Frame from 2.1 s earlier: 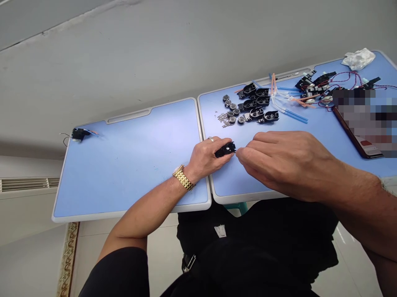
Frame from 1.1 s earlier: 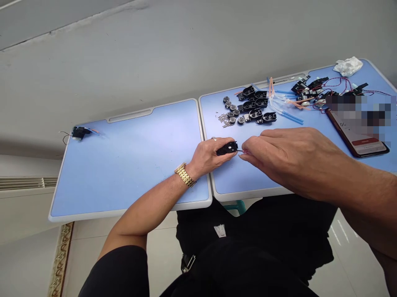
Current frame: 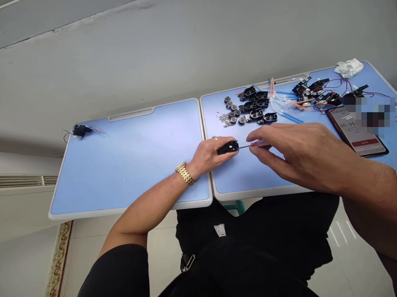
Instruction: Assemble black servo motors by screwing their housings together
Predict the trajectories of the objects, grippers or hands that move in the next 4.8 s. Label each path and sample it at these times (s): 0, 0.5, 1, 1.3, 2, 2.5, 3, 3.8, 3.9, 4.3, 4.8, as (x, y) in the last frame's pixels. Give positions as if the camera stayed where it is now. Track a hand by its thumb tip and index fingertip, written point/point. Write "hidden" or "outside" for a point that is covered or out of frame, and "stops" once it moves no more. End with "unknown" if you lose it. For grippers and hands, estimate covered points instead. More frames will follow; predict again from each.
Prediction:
black servo motor housing: (228, 148) (223, 141) stops
small clear-handled screwdriver: (256, 144) (240, 126) (237, 121) (238, 119) (240, 123) (240, 122) (240, 119) (240, 123) stops
left hand: (236, 153)/(237, 142) (231, 145)/(230, 137) (230, 141)/(228, 135) stops
right hand: (256, 148)/(251, 148) (241, 127)/(240, 129) (234, 122)/(235, 123) (230, 119)/(233, 119) (226, 127)/(234, 128) (233, 123)/(237, 128) (226, 123)/(230, 123) (222, 130)/(238, 133) (224, 124)/(232, 127) (236, 124)/(225, 123) (226, 124)/(235, 130)

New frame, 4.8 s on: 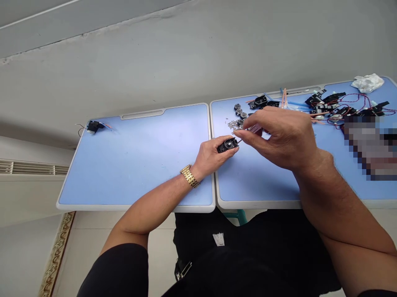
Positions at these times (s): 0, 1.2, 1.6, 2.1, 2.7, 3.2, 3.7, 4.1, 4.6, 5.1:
small clear-handled screwdriver: (251, 131) (249, 131) (251, 133) (249, 131) (257, 133) (254, 132) (253, 134) (256, 134) (254, 133) (259, 135)
right hand: (236, 132)/(244, 138) (240, 134)/(237, 132) (241, 137)/(247, 139) (237, 132)/(239, 133) (242, 136)/(253, 137) (244, 133)/(241, 134) (252, 131)/(239, 131) (240, 135)/(254, 143) (252, 135)/(244, 137) (241, 136)/(259, 143)

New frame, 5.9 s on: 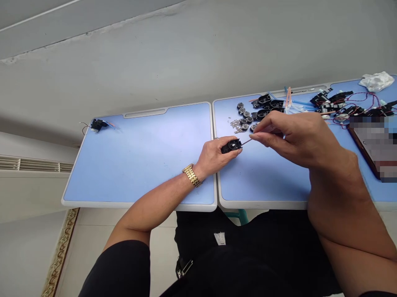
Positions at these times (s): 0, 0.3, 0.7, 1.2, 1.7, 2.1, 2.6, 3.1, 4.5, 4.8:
small clear-handled screwdriver: (260, 135) (264, 137) (261, 134) (257, 132) (257, 135) (254, 136) (258, 141) (256, 135) (255, 131) (256, 128)
right hand: (254, 135)/(256, 137) (247, 138)/(269, 145) (255, 133)/(245, 135) (250, 136)/(240, 128) (249, 136)/(247, 140) (251, 138)/(239, 137) (238, 148)/(264, 149) (251, 140)/(242, 137) (245, 133)/(249, 135) (243, 131)/(247, 134)

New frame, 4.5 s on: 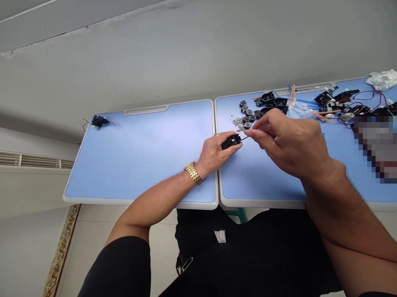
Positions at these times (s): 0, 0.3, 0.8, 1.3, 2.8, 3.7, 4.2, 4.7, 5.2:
black servo motor housing: (231, 142) (231, 141) (238, 150) (241, 156) (241, 156) (240, 155) (240, 152) (238, 149) (238, 148)
small clear-handled screwdriver: (259, 130) (259, 126) (288, 107) (287, 109) (274, 121) (276, 121) (281, 121) (290, 119) (289, 125)
left hand: (241, 145)/(239, 135) (240, 144)/(237, 134) (250, 157)/(248, 144) (252, 165)/(251, 154) (251, 164)/(251, 154) (251, 165)/(250, 153) (247, 159)/(247, 148) (246, 156)/(245, 145) (244, 155)/(243, 140)
right hand: (249, 131)/(252, 133) (246, 129)/(250, 133) (296, 97)/(290, 104) (286, 105)/(286, 113) (272, 121)/(270, 123) (275, 119)/(275, 121) (278, 117)/(278, 121) (288, 116)/(292, 120) (288, 120)/(293, 124)

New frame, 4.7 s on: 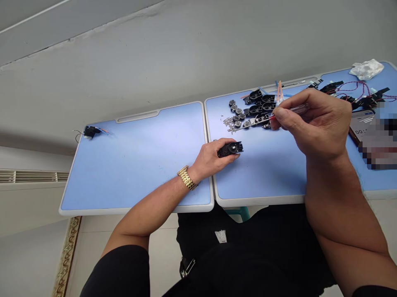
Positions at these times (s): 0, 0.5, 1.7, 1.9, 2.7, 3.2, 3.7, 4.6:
small clear-handled screwdriver: (274, 117) (273, 122) (266, 126) (266, 126) (266, 127) (269, 128) (268, 131) (264, 135)
right hand: (272, 114)/(275, 117) (272, 118)/(277, 121) (264, 125)/(267, 128) (264, 125)/(267, 128) (261, 126)/(267, 130) (267, 126)/(270, 127) (263, 131)/(265, 136) (258, 138)/(259, 143)

